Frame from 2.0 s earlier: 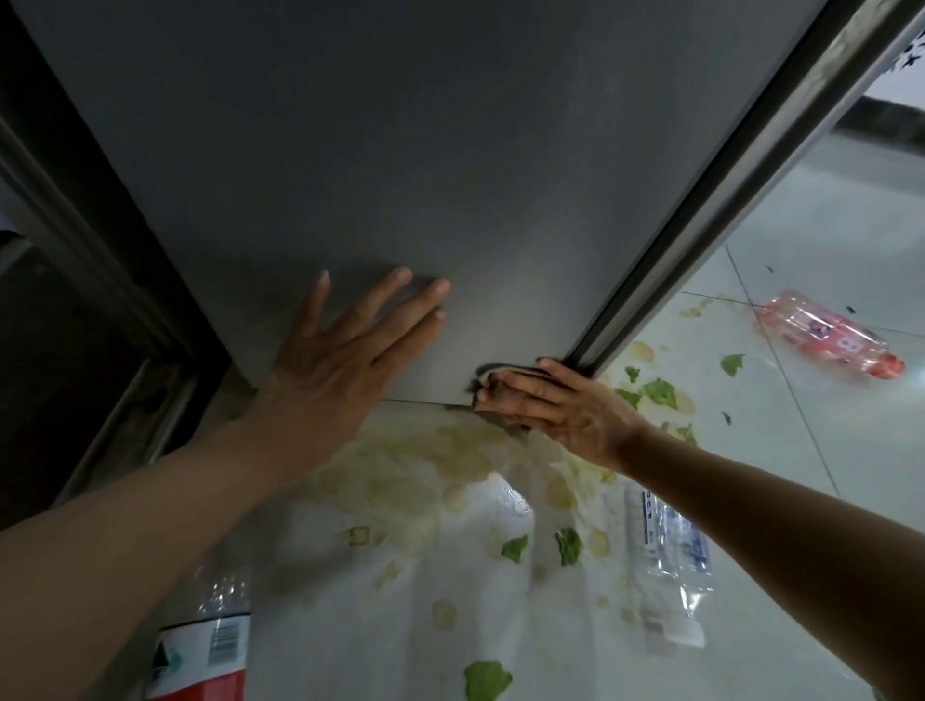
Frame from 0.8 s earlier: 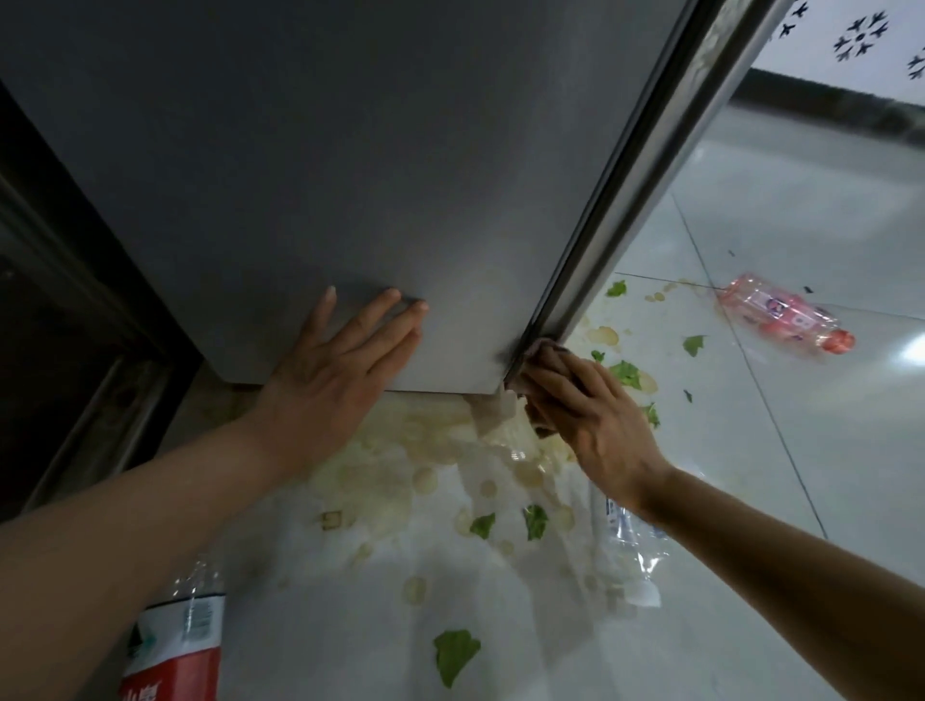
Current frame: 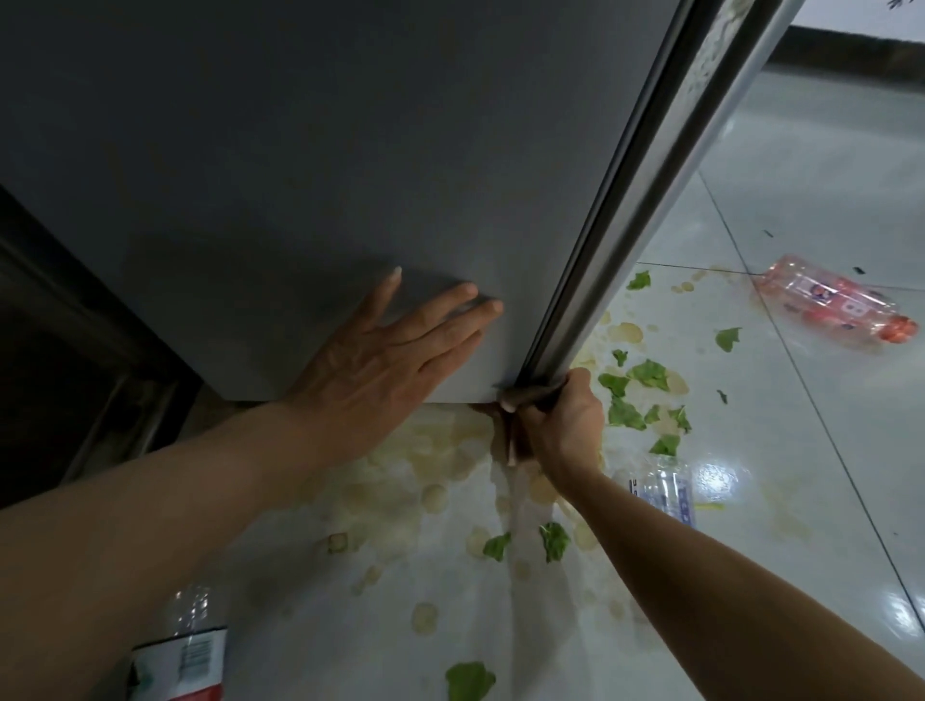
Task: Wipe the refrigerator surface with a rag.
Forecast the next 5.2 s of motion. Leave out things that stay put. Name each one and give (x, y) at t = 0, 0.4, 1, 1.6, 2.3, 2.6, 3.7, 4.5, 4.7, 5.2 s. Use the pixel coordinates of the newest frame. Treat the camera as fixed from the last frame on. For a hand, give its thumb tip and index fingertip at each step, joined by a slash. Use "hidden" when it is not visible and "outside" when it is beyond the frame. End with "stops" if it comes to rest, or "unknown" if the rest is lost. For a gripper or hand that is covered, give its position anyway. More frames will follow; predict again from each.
brown rag: (526, 416) (563, 345) outside outside hidden hidden hidden hidden hidden hidden
left hand: (412, 347)/(474, 311) (440, 303)/(487, 257) (405, 32)/outside unknown
right hand: (516, 398)/(551, 386) (561, 318)/(607, 311) outside unknown

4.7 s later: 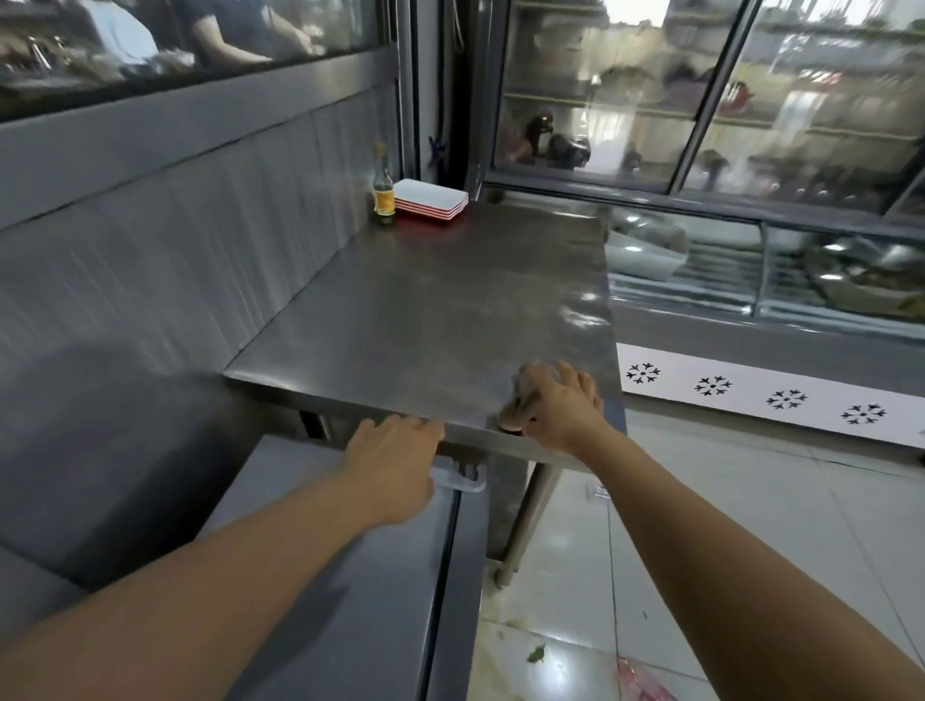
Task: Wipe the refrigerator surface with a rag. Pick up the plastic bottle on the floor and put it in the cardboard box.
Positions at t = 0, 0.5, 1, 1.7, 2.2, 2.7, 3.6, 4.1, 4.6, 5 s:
brown rag: (523, 408) (546, 410) (546, 410) hidden hidden hidden hidden hidden hidden hidden
left hand: (428, 463)/(440, 427) (281, 629)/(306, 556) outside outside outside outside outside outside outside outside
right hand: (521, 420)/(520, 382) (444, 633)/(438, 535) outside outside outside outside outside outside outside outside

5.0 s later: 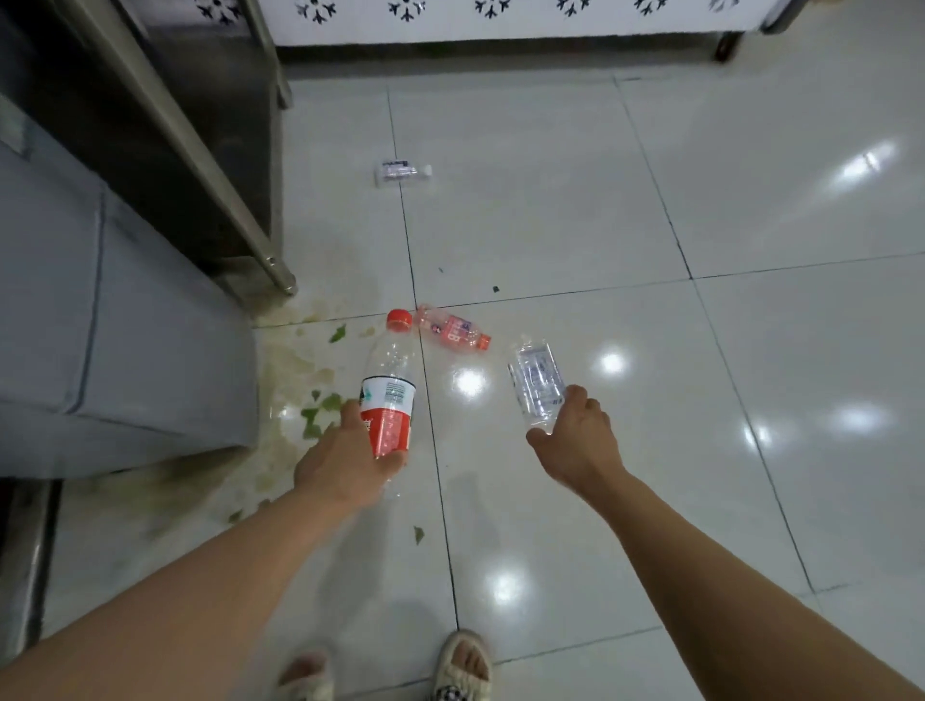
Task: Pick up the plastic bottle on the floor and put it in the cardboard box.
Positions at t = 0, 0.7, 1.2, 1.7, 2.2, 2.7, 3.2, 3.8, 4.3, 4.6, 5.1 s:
red-capped bottle with red and white label: (387, 396) (419, 314) (433, 344) (428, 347) (429, 355) stops
clear bottle with blue label: (538, 384) (510, 261) (473, 283) (457, 306) stops
clear bottle with blue label: (402, 172) (402, 172) (402, 172) (402, 172) (402, 172) (402, 172) (402, 172) (394, 171) (402, 181) (408, 185) (437, 225)
left hand: (407, 448)/(358, 404) (449, 327)/(400, 322) (464, 344)/(424, 351) (455, 345)/(423, 350) (438, 298)/(409, 294) (396, 165)/(365, 158) (414, 135)/(389, 139) (411, 205)/(393, 210) (419, 213)/(400, 219) (440, 209)/(417, 220) (480, 265)/(458, 281)
right hand: (536, 427)/(565, 398) (527, 284)/(534, 261) (493, 296)/(492, 281) (474, 323)/(470, 304) (481, 255)/(465, 238) (441, 130)/(418, 112) (439, 109)/(422, 104) (411, 173)/(394, 155) (420, 181)/(397, 162) (430, 178)/(401, 165) (460, 217)/(427, 205)

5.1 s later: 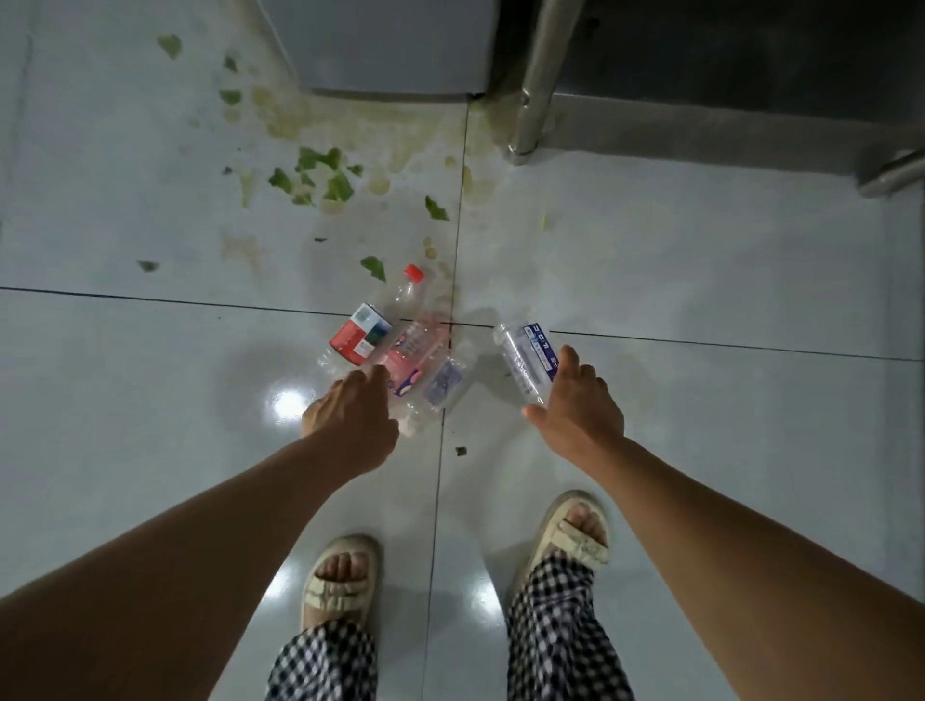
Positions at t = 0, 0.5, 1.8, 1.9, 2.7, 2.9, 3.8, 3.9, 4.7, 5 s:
pink plastic bottle: (409, 358) (409, 358) (383, 316) (386, 296) hidden hidden hidden hidden hidden hidden
clear bottle with blue label: (529, 360) (451, 398) (529, 397) (571, 401) hidden hidden hidden hidden hidden hidden
left hand: (398, 410)/(386, 365) (346, 434)/(334, 401) (335, 378)/(271, 345) (297, 376)/(224, 327) unknown
right hand: (524, 401)/(566, 347) (428, 436)/(473, 392) (499, 485)/(597, 393) (537, 530)/(679, 405) unknown

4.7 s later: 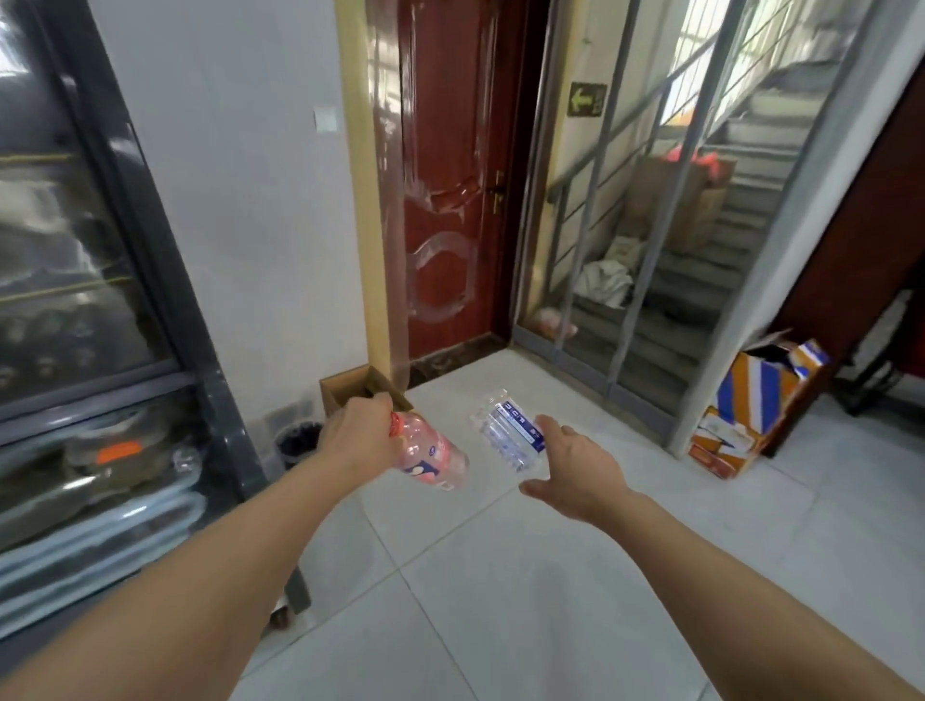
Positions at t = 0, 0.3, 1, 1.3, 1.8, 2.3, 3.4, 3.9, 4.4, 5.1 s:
pink plastic bottle: (426, 449) (472, 366) (477, 289) (462, 270) (428, 260) (396, 285) (376, 370) (370, 414) (374, 424) (374, 424)
clear bottle with blue label: (512, 432) (531, 363) (508, 289) (491, 265) (439, 255) (392, 283) (359, 375) (358, 417) stops
left hand: (406, 438)/(391, 418) (460, 360)/(446, 344) (468, 281)/(457, 273) (453, 262)/(443, 257) (419, 251)/(409, 251) (390, 279)/(380, 281) (380, 371)/(375, 376) (376, 416)/(372, 423) (379, 407)/(372, 417) (373, 332)/(363, 338)
right hand: (514, 479)/(535, 417) (539, 386)/(552, 343) (525, 291)/(524, 266) (508, 264)/(505, 243) (461, 247)/(452, 235) (415, 266)/(400, 258) (370, 355)/(355, 356) (370, 401)/(356, 401) (375, 391)/(357, 395) (361, 318)/(347, 321)

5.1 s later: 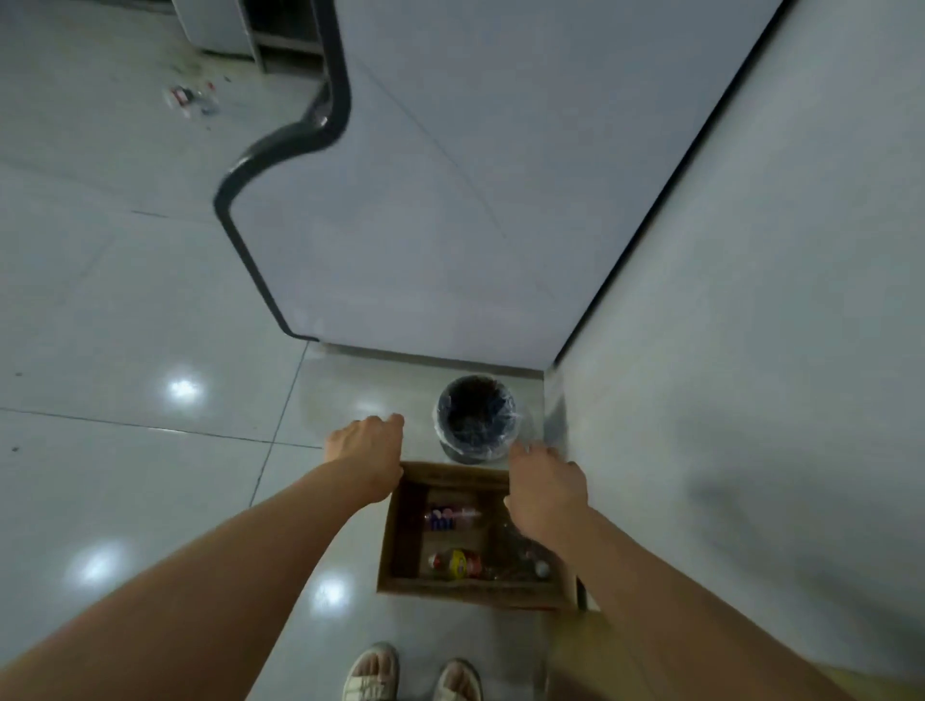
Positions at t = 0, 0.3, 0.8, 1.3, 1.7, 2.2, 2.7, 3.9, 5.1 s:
left hand: (398, 454)/(396, 420) (269, 412)/(271, 365) outside outside outside outside outside outside (134, 20)/(141, 22)
right hand: (508, 488)/(512, 443) (453, 424)/(453, 372) outside outside outside outside outside outside (151, 36)/(169, 40)

